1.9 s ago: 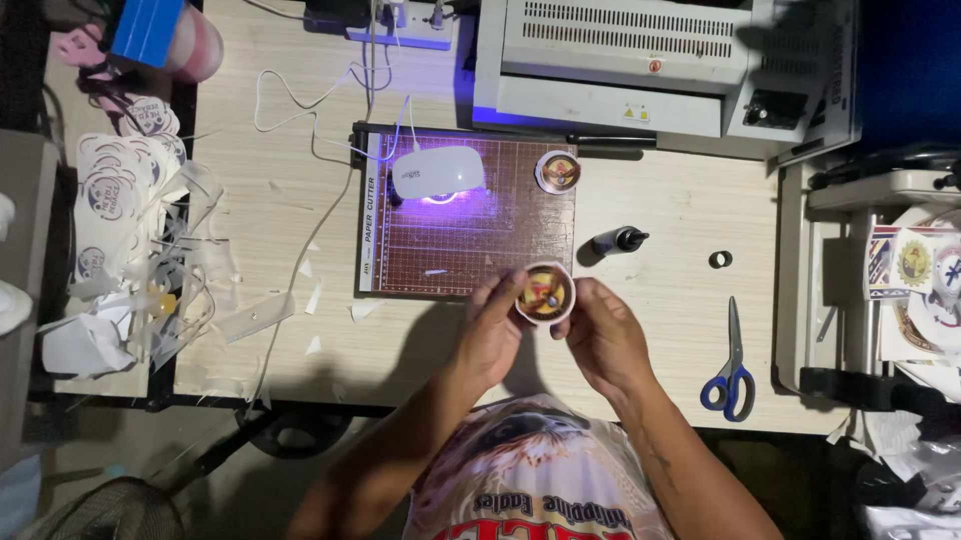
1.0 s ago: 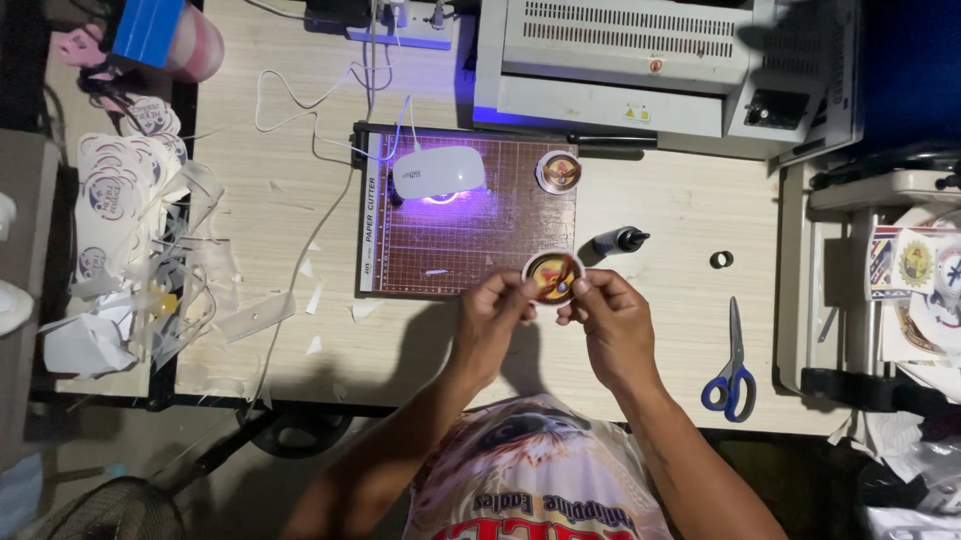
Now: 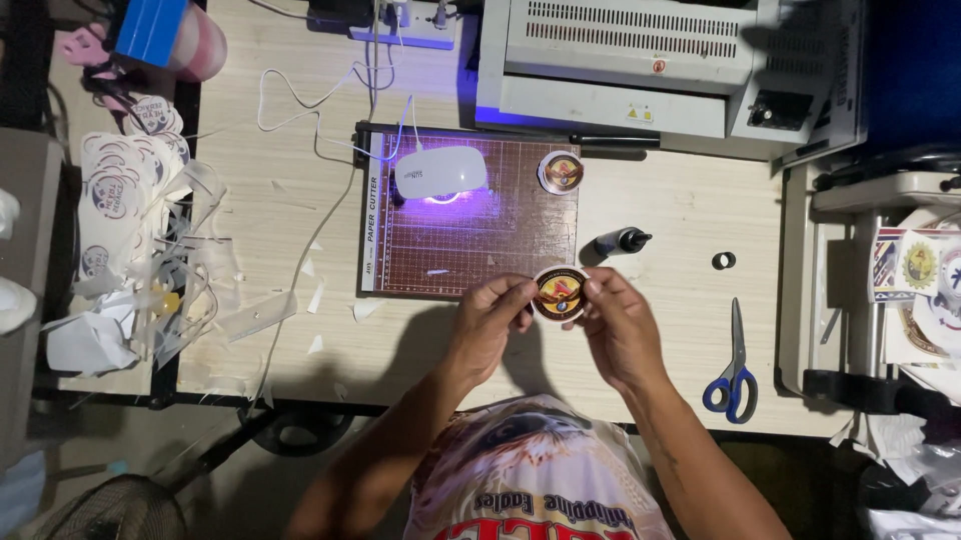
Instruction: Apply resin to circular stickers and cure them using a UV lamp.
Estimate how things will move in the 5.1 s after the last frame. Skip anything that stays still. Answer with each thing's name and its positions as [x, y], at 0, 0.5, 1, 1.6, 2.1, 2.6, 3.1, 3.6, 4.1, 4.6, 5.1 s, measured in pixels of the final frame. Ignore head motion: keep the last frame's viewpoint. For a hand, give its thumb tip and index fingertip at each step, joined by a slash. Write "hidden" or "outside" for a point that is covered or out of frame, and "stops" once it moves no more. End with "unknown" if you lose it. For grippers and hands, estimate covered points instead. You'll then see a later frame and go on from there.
round eagle emblem sticker: [560, 294] [554, 295] [557, 307] [552, 295] [556, 287] [553, 274] [550, 261] [540, 256] stops
left hand: [528, 290]/[536, 292] [519, 285]/[530, 285] [535, 288]/[543, 292] [526, 281]/[535, 285] [522, 274]/[535, 281] [531, 284]/[537, 291] [514, 286]/[512, 279] [517, 308]/[517, 279] [527, 313]/[522, 270] stops
right hand: [593, 283]/[580, 279] [589, 285]/[578, 295] [582, 287]/[571, 297] [589, 283]/[576, 291] [588, 273]/[574, 279] [597, 266]/[572, 276] [572, 265]/[565, 269] [558, 265]/[558, 256] [555, 289]/[558, 265] [551, 293]/[557, 267] [598, 265]/[647, 232]

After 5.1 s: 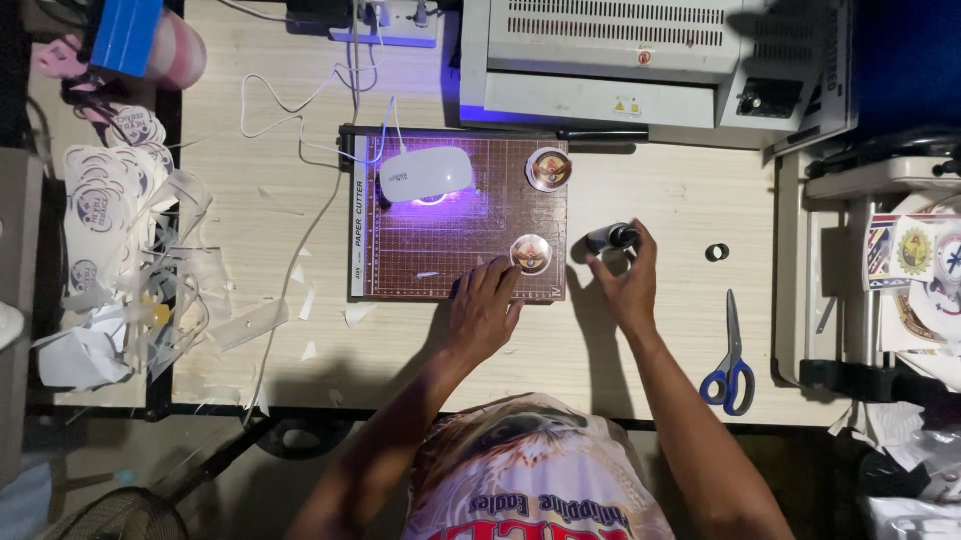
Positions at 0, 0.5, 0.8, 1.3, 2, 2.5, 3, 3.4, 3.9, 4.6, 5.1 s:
dark resin bottle: [613, 239] [583, 280] [577, 286] [581, 283] [585, 263] [640, 239] [599, 225] [562, 220] [550, 216] stops
small black nozzle cap: [634, 235] [562, 247] [546, 239] [498, 247] hidden hidden hidden hidden hidden hidden hidden
left hand: [521, 305]/[516, 267] [566, 261]/[567, 234] [556, 247]/[563, 242] [507, 256]/[519, 243] [583, 269]/[565, 259] [549, 295]/[550, 284] [492, 305]/[506, 284] [501, 302]/[513, 282] stops
right hand: [590, 257]/[638, 222] [568, 295]/[589, 262] [555, 304]/[573, 265] [566, 305]/[577, 266] [635, 281]/[600, 246] [665, 237]/[628, 226] [580, 229]/[595, 211] [546, 226]/[558, 217] [537, 222]/[552, 217] [533, 224]/[545, 220] [536, 224]/[545, 222]

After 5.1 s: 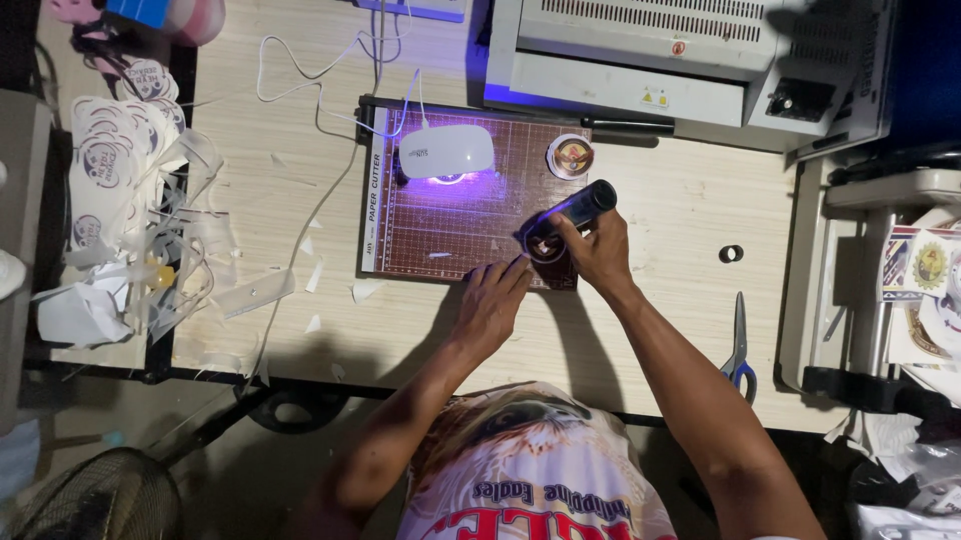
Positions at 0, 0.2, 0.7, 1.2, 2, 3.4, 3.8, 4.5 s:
dark resin bottle: [572, 210] [572, 210] [574, 208] [574, 208] [582, 203] [593, 202] [598, 202] [606, 206]
right hand: [555, 217]/[564, 216] [556, 216]/[563, 215] [558, 214]/[567, 213] [556, 213]/[563, 213] [566, 206]/[579, 205] [574, 202]/[589, 203] [577, 203]/[592, 205] [585, 207]/[599, 208]

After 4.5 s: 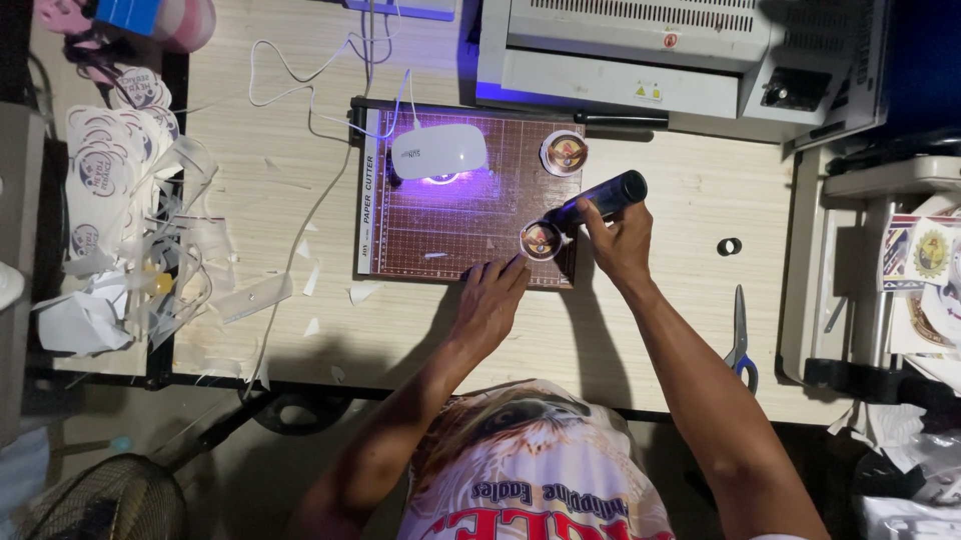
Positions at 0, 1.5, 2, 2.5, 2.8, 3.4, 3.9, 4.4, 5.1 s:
dark resin bottle: [601, 201] [612, 213] [613, 217] [610, 226] [609, 226] [602, 233] [592, 236] [581, 233] [572, 229]
right hand: [580, 202]/[594, 203] [595, 215]/[603, 216] [595, 218]/[603, 221] [591, 228]/[600, 231] [591, 226]/[600, 230] [584, 235]/[592, 239] [573, 238]/[583, 242] [563, 236]/[570, 236] [555, 231]/[562, 230]

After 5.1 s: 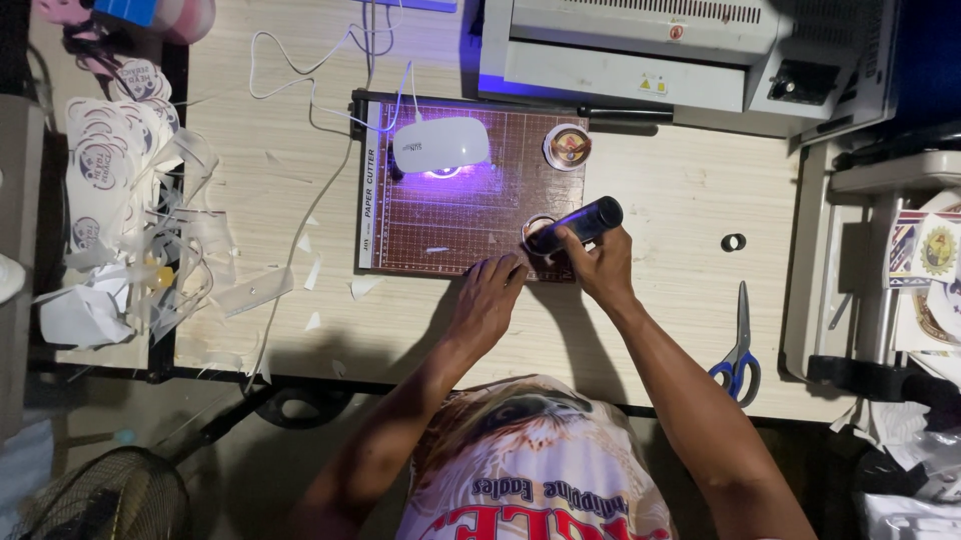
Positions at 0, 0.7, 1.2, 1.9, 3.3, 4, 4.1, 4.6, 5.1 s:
dark resin bottle: [577, 226] [574, 224] [572, 218] [575, 211] [581, 222] [582, 224] [579, 223] [592, 226] [608, 221]
right hand: [559, 229]/[566, 228] [556, 227]/[563, 227] [553, 220]/[561, 222] [556, 212]/[565, 215] [565, 223]/[576, 224] [566, 225]/[573, 226] [562, 223]/[572, 225] [576, 227]/[583, 230] [590, 221]/[601, 225]

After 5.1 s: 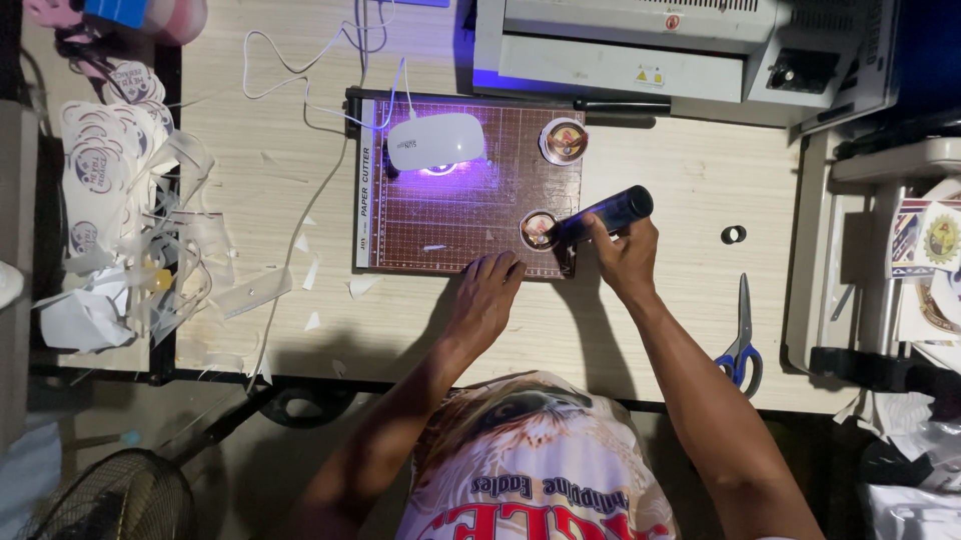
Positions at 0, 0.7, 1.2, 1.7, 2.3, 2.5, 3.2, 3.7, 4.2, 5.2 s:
dark resin bottle: [605, 214] [598, 221] [597, 222] [604, 219] [610, 211] [611, 206] [597, 192] [606, 195] [584, 189] [575, 196]
left hand: [508, 288]/[519, 263] [508, 288]/[519, 263] [509, 289]/[520, 263] [507, 287]/[519, 262] [508, 288]/[519, 263] [506, 288]/[519, 263] [508, 288]/[520, 263] [508, 288]/[519, 263] [509, 289]/[520, 263] [604, 374]/[637, 369]
right hand: [587, 216]/[599, 219] [580, 222]/[589, 226] [579, 222]/[588, 228] [585, 220]/[595, 223] [593, 211]/[601, 215] [592, 205]/[601, 207] [578, 192]/[592, 191] [586, 195]/[600, 194] [564, 192]/[578, 191] [559, 198]/[570, 200]

